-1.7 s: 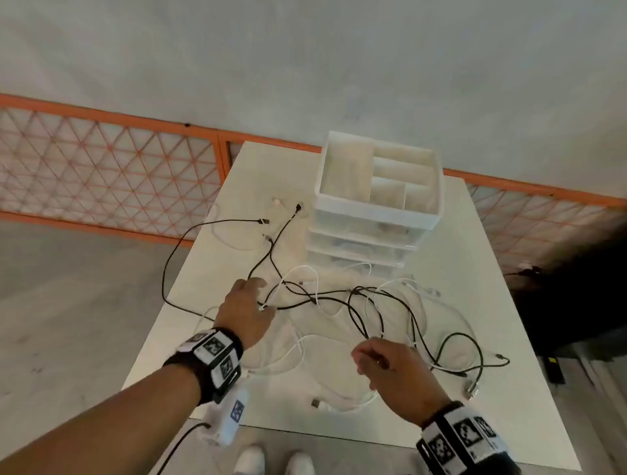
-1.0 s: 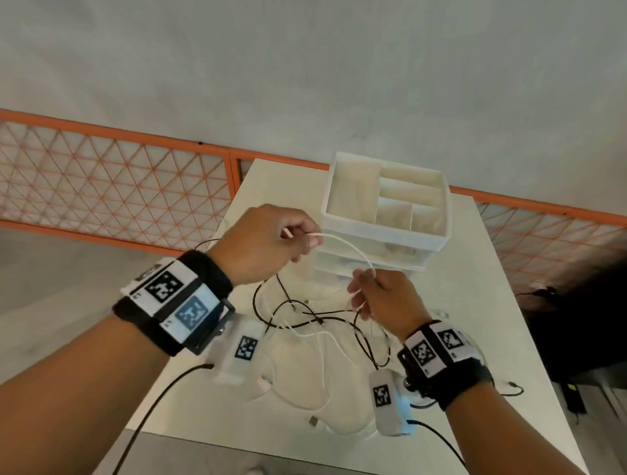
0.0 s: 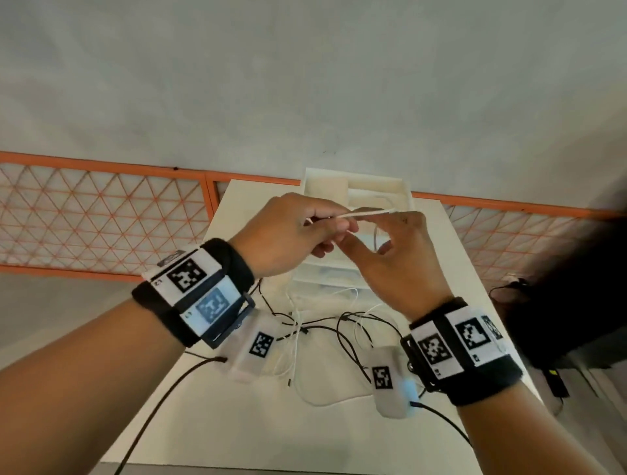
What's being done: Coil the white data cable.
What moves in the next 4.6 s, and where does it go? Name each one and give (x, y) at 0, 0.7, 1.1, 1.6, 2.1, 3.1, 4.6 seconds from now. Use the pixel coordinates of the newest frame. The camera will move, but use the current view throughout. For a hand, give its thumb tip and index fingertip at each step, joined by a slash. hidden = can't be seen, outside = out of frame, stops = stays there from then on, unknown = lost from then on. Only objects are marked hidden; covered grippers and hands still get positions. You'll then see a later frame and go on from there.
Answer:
white data cable: (364, 213) (353, 243) (377, 237) (351, 298) (318, 308) (257, 276) (338, 258)
left hand: (347, 219)/(357, 229) (270, 281)/(267, 304) (279, 267)/(279, 290) (338, 294)/(340, 304) (265, 323)/(275, 336) (218, 283)/(227, 289) (317, 250)/(327, 273)
right hand: (334, 235)/(344, 215) (452, 203)/(447, 205) (463, 167)/(475, 148) (337, 315)/(331, 297) (356, 337)/(359, 299) (329, 246)/(322, 243) (341, 258)/(361, 264)

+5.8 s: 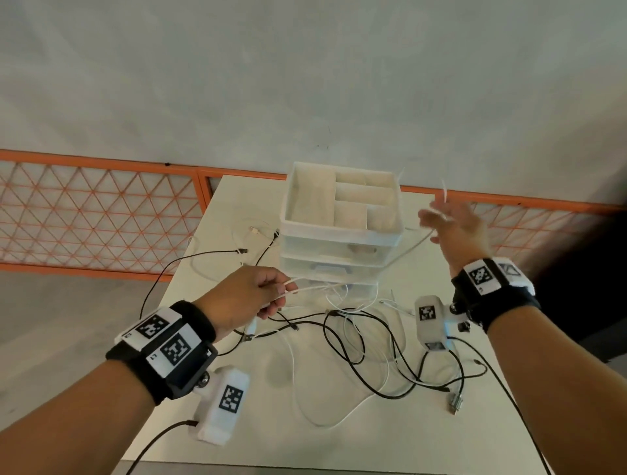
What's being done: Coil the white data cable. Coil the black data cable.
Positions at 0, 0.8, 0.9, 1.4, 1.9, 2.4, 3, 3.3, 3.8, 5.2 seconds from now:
white data cable: (348, 278) (300, 274) (303, 269) (328, 289) (319, 307) (297, 270) (330, 269) (320, 246) (315, 277) (344, 288)
black data cable: (353, 328) (353, 328) (353, 328) (353, 328) (353, 328) (350, 293) (360, 260) (347, 264) (349, 273) (354, 286)
left hand: (280, 287)/(293, 295) (261, 271)/(270, 282) (276, 271)/(284, 283) (288, 286)/(289, 307) (257, 323)/(268, 334) (266, 278)/(277, 287) (313, 273)/(326, 283) (289, 240)/(295, 256) (256, 238)/(263, 255) (285, 314)/(287, 332)
right hand: (418, 212)/(426, 204) (315, 294)/(309, 295) (308, 302)/(303, 305) (372, 293)/(374, 298) (379, 332)/(380, 303) (351, 275)/(348, 273) (373, 237)/(401, 227) (411, 270)/(420, 263) (437, 278)/(430, 273) (403, 255)/(407, 255)

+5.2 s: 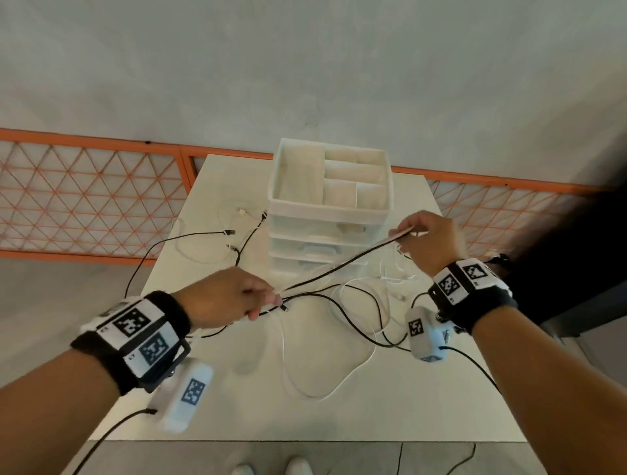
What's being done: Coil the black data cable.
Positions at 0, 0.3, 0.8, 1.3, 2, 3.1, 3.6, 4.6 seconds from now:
white data cable: (333, 266) (333, 280) (324, 260) (323, 250) (304, 235) (313, 233) (325, 234) (319, 249)
black data cable: (343, 264) (352, 272) (367, 278) (341, 248) (348, 247) (360, 246) (357, 258) (373, 267)
thick black data cable: (362, 333) (362, 333) (371, 337) (355, 215) (384, 197) (334, 205) (341, 194) (368, 175)
left hand: (274, 293)/(276, 311) (277, 309)/(285, 316) (270, 277)/(278, 283) (250, 251)/(258, 262) (265, 249)/(268, 257) (330, 244)/(322, 240) (316, 230)/(306, 240) (292, 251)/(287, 266)
right hand: (393, 233)/(397, 233) (391, 269)/(397, 230) (372, 354)/(370, 342) (403, 213)/(398, 209) (467, 185)/(460, 188) (368, 167)/(373, 161) (360, 168)/(359, 161) (435, 119)/(424, 115)

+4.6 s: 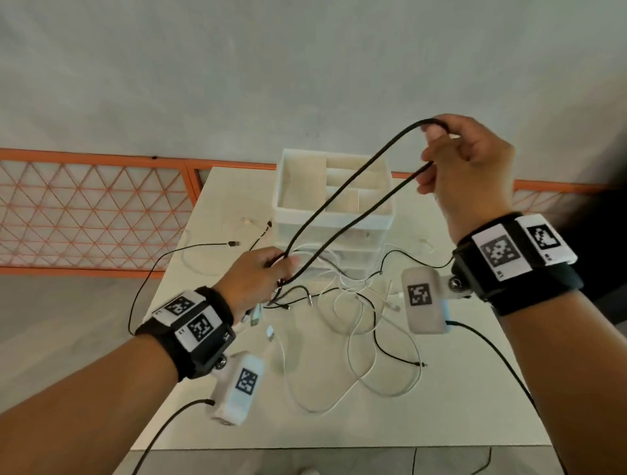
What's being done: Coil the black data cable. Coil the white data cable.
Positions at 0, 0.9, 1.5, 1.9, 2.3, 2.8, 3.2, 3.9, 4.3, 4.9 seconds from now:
white data cable: (323, 255) (318, 250) (301, 254) (316, 277) (329, 277) (314, 288) (311, 280) (310, 239) (320, 240) (312, 258)
black data cable: (377, 270) (372, 270) (356, 270) (363, 278) (344, 284) (329, 289) (349, 284) (315, 246) (340, 258) (357, 272)
thick black data cable: (367, 181) (332, 186) (355, 223) (387, 233) (350, 316) (334, 292) (341, 297) (291, 249) (321, 274) (327, 293)
white data cable: (387, 387) (387, 387) (387, 387) (387, 387) (387, 387) (387, 387) (387, 387) (322, 269) (347, 236) (352, 208)
left hand: (297, 257)/(293, 272) (281, 227)/(279, 241) (265, 250)/(257, 266) (271, 258)/(264, 284) (276, 270)/(289, 280) (267, 314)/(275, 334) (267, 291)/(267, 304) (293, 250)/(300, 261) (279, 224)/(278, 245) (251, 228)/(254, 251)
right hand: (430, 126)/(420, 122) (359, 171)/(362, 194) (426, 170)/(427, 174) (463, 177)/(449, 159) (370, 272)/(374, 241) (348, 290)/(343, 278) (400, 350)/(411, 342) (324, 270)/(315, 273) (373, 258)/(374, 272) (439, 201)/(428, 200)

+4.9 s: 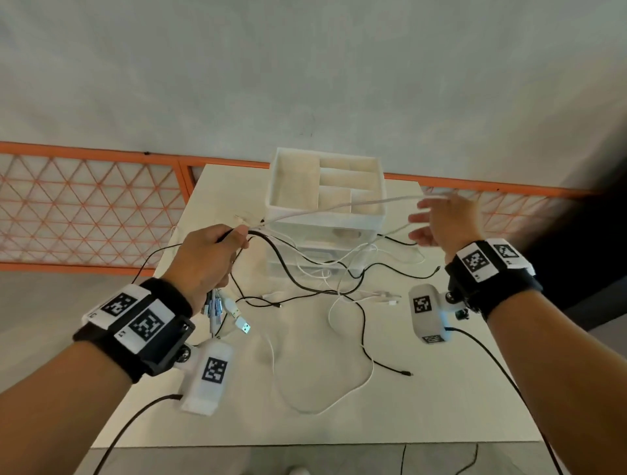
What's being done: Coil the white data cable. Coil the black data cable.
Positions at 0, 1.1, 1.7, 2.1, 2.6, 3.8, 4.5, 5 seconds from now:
white data cable: (304, 257) (304, 267) (307, 277) (292, 290) (290, 263) (310, 264) (292, 243) (304, 256)
black data cable: (348, 270) (347, 271) (307, 270) (320, 286) (328, 272) (335, 274) (319, 256) (304, 254)
thick black data cable: (318, 291) (325, 303) (307, 274) (307, 296) (309, 276) (335, 289) (334, 277) (306, 258)
white data cable: (343, 207) (335, 272) (310, 280) (298, 295) (300, 268) (319, 275) (296, 248) (307, 259)
thin white data cable: (318, 411) (318, 411) (318, 411) (318, 411) (319, 296) (339, 227) (299, 258) (307, 259)
left hand: (244, 226)/(246, 248) (247, 247)/(255, 271) (281, 270)/(283, 292) (243, 303)/(242, 323) (253, 270)/(259, 283) (268, 271)/(275, 283) (285, 254)/(297, 262) (322, 261)/(322, 270)
right hand: (429, 202)/(419, 201) (426, 240)/(411, 232) (321, 293)/(328, 297) (334, 351)/(333, 320) (342, 295)/(339, 295) (405, 212)/(418, 175) (329, 246)/(325, 247) (309, 274)/(286, 249)

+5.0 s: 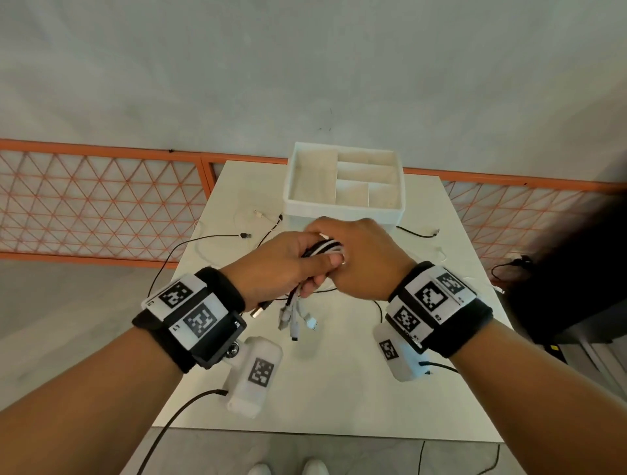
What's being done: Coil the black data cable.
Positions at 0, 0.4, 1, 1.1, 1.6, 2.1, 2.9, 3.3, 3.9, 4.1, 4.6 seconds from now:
white data cable: (321, 248) (327, 261) (310, 269) (310, 268) (303, 258) (317, 247) (347, 241) (322, 250) (315, 256) (318, 259) (355, 250)
black data cable: (321, 246) (327, 259) (329, 259) (329, 257) (315, 249) (317, 236) (357, 238) (331, 270) (325, 275) (328, 278) (384, 272)
thick black data cable: (323, 250) (327, 263) (332, 259) (332, 258) (315, 250) (317, 245) (357, 244) (336, 287) (330, 296) (333, 298) (364, 291)
white data cable: (323, 249) (329, 262) (313, 269) (313, 269) (305, 259) (321, 251) (350, 241) (345, 264) (340, 275) (342, 278) (369, 267)
thin white data cable: (323, 249) (327, 261) (309, 265) (309, 264) (300, 253) (317, 247) (350, 239) (370, 285) (364, 293) (367, 298) (386, 266)
thin black data cable: (377, 307) (377, 307) (377, 307) (377, 307) (377, 307) (377, 307) (377, 307) (379, 323) (375, 319) (377, 325) (355, 206)
left hand: (339, 253)/(339, 262) (320, 267)/(321, 275) (313, 210)/(334, 255) (318, 209)/(334, 256) (317, 210)/(319, 242) (272, 239)/(268, 246) (295, 254)/(290, 277) (268, 230)/(268, 240) (261, 243)/(264, 256) (267, 251)/(271, 260) (326, 248)/(322, 257)
right hand: (326, 266)/(304, 242) (315, 276)/(299, 246) (322, 266)/(310, 251) (317, 264)/(306, 248) (313, 253)/(320, 252) (350, 258)/(354, 267) (395, 251)/(399, 231) (389, 369)/(392, 360) (377, 358)/(381, 348) (373, 365)/(376, 359) (383, 183)/(368, 183)

